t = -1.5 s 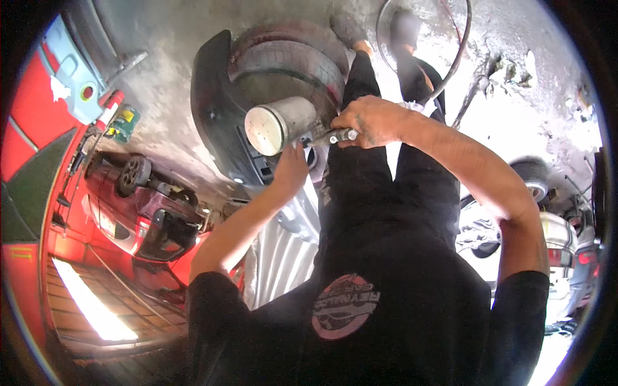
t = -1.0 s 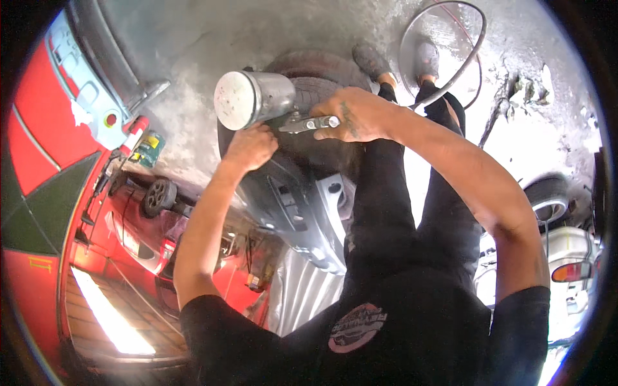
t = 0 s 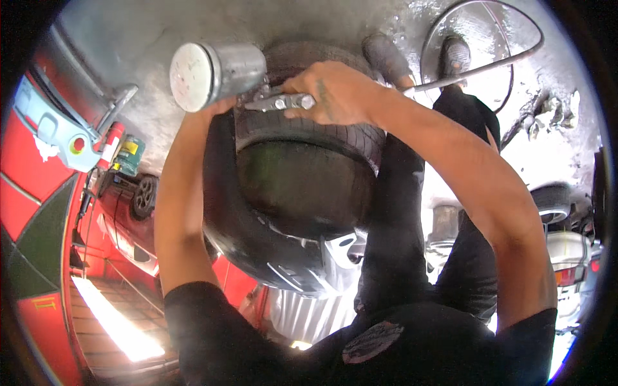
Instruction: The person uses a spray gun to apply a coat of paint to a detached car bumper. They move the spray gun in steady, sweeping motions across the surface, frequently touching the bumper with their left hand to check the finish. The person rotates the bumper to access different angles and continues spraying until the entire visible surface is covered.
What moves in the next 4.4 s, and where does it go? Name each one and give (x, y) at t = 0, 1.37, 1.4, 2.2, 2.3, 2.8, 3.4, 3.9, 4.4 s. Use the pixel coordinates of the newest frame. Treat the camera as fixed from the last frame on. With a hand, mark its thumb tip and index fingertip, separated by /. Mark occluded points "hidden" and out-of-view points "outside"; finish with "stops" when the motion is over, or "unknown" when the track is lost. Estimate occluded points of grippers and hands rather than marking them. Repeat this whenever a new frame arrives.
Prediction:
metal spray gun with paint cup: (239, 83) (330, 326) (331, 329) (342, 376) (347, 379) (377, 368) (371, 348) (389, 351) (378, 351)
dark gray car bumper: (251, 236) (301, 266) stops
left hand: (238, 84)/(234, 75) (389, 268)/(383, 243) (390, 266)/(382, 241) (386, 285)/(396, 251) (361, 285)/(360, 252) (267, 177)/(235, 146) (386, 264)/(386, 242) (315, 247)/(293, 217) (366, 273)/(369, 252)
right hand: (293, 116)/(288, 96) (401, 349)/(390, 325) (402, 352)/(391, 329) outside/(389, 373) outside/(389, 375) (395, 379)/(400, 366) (399, 367)/(397, 353) (411, 367)/(414, 353) (409, 367)/(409, 354)

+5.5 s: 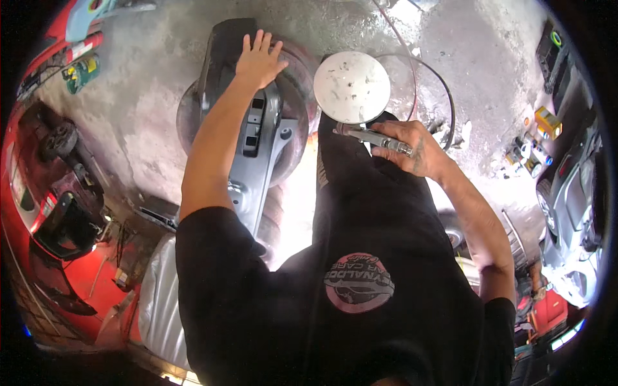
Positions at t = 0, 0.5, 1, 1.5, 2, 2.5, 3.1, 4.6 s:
metal spray gun with paint cup: (357, 110) (353, 119) (375, 112) (360, 122) (363, 124) (365, 123) (365, 128) (375, 118)
left hand: (290, 73)/(284, 50) (310, 224)/(311, 220) (290, 66)/(280, 47) (274, 187)/(281, 157) (288, 113)/(285, 84) (290, 97)/(287, 75) (273, 173)/(278, 150) (301, 143)/(279, 122)
right hand: (376, 153)/(374, 129) (380, 159)/(375, 136) (389, 159)/(387, 139) (380, 165)/(378, 141) (378, 165)/(378, 143) (381, 166)/(380, 143) (386, 168)/(384, 148) (386, 169)/(384, 145)

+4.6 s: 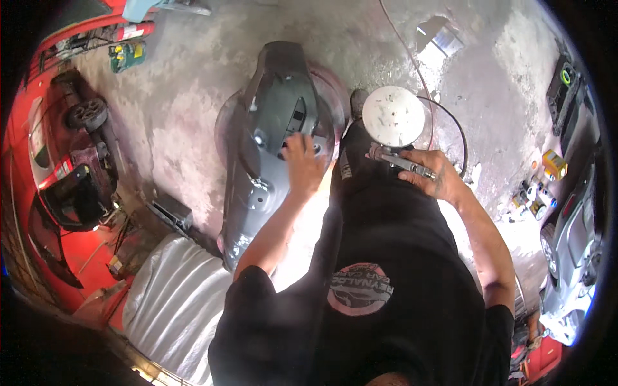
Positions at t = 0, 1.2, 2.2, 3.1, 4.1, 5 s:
metal spray gun with paint cup: (394, 135) (386, 107) (390, 132) (402, 132) (385, 145) (368, 176)
dark gray car bumper: (265, 162) (265, 162) (265, 162) (265, 162) (265, 162) (263, 176)
left hand: (328, 159)/(311, 139) (312, 89)/(306, 73) (313, 156)/(317, 139) (307, 99)/(282, 86) (306, 191)/(293, 175) (299, 173)/(305, 158)
right hand: (401, 178)/(400, 158) (388, 151)/(388, 133) (404, 172)/(402, 154) (406, 179)/(405, 156) (399, 186)/(396, 166) (369, 215)/(372, 196)

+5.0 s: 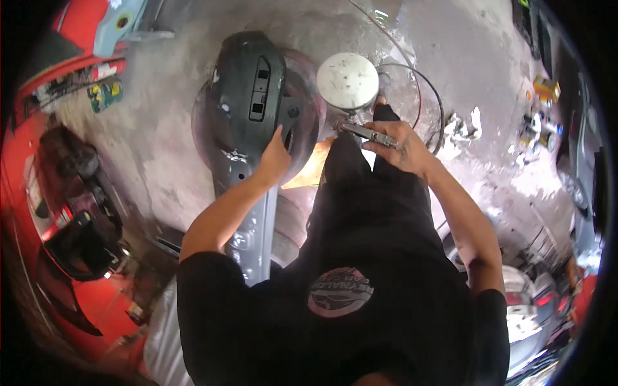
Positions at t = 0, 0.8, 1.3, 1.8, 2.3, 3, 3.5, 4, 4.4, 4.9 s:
metal spray gun with paint cup: (352, 102) (337, 126) (322, 126) (316, 141) (313, 154) (324, 213) (360, 199) (360, 177) (360, 160) (347, 131)
dark gray car bumper: (244, 156) (233, 160) (225, 157) (236, 156) (240, 156) (242, 166) stops
left hand: (284, 145)/(287, 128) (296, 126)/(296, 108) (295, 124)/(295, 113) (295, 123)/(291, 106) (303, 149)/(306, 131) (318, 207)/(316, 204) (310, 192)/(303, 174) (307, 116)/(296, 92) (316, 131)/(308, 107) (294, 106)/(296, 88)
right hand: (369, 149)/(366, 128) (355, 169)/(353, 151) (346, 168)/(349, 152) (339, 183)/(338, 171) (335, 196)/(337, 184) (346, 246)/(345, 230) (356, 235)/(361, 219) (349, 210)/(357, 194) (349, 197)/(354, 181) (346, 173)/(350, 159)

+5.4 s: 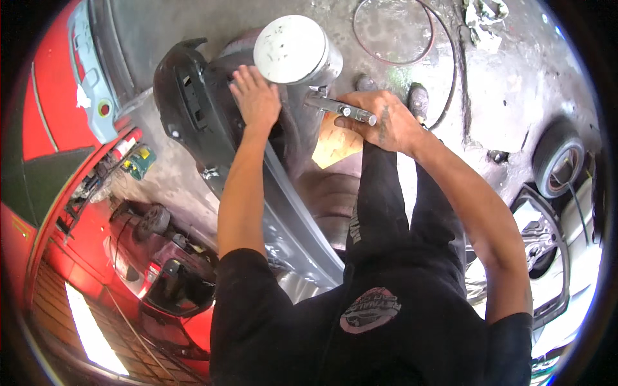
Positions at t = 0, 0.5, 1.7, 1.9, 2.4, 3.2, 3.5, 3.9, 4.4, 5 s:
metal spray gun with paint cup: (310, 71) (300, 68) (315, 120) (326, 169) (341, 223) (358, 279) (360, 284) (358, 282) (368, 286) (373, 294)
dark gray car bumper: (237, 174) (237, 174) (237, 174) (237, 174) (237, 174) (237, 174) (237, 174) (237, 174) (237, 174) (320, 272)
left hand: (278, 95)/(263, 77) (263, 83)/(252, 68) (309, 168)/(282, 161) (335, 221)/(323, 209) (330, 215)/(313, 201) (364, 257)/(352, 258) (369, 256)/(362, 261) (360, 261)/(360, 255) (351, 272)/(351, 259) (342, 268)/(343, 256)
right hand: (341, 125)/(340, 104) (333, 115)/(332, 97) (361, 160)/(352, 139) (377, 200)/(365, 180) (381, 240)/(372, 227) (373, 288)/(367, 281) (374, 293)/(370, 288) (376, 292)/(374, 287) (386, 293)/(383, 290) (388, 300)/(386, 298)

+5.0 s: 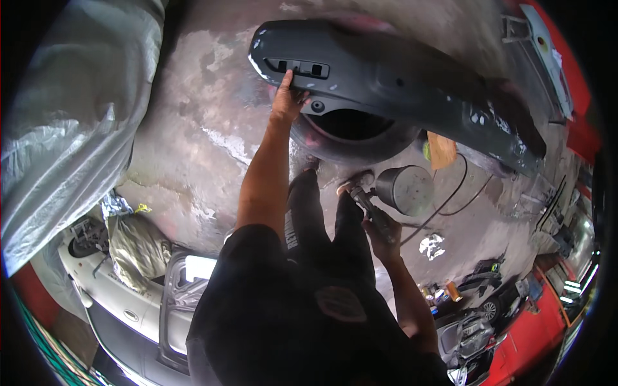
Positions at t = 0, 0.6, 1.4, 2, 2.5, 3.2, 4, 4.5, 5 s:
metal spray gun with paint cup: (389, 196) (383, 197) (391, 193) (374, 176) (368, 161) (374, 171) (356, 144) (358, 142) (362, 144)
dark gray car bumper: (410, 87) (404, 94) (402, 99) stops
left hand: (288, 72)/(299, 76) (280, 89)/(285, 90) (275, 115)/(273, 113) (318, 146)/(313, 124) (316, 147)/(311, 126) (317, 147)/(304, 124) (296, 109)/(297, 110) (297, 113)/(298, 112) (307, 103)/(288, 92)
right hand: (365, 222)/(367, 217) (357, 223)/(359, 217) (368, 219)/(370, 210) (356, 205)/(356, 198) (352, 195)/(352, 189) (353, 203)/(354, 194) (337, 179)/(339, 170) (334, 181)/(339, 169) (334, 186)/(340, 173)

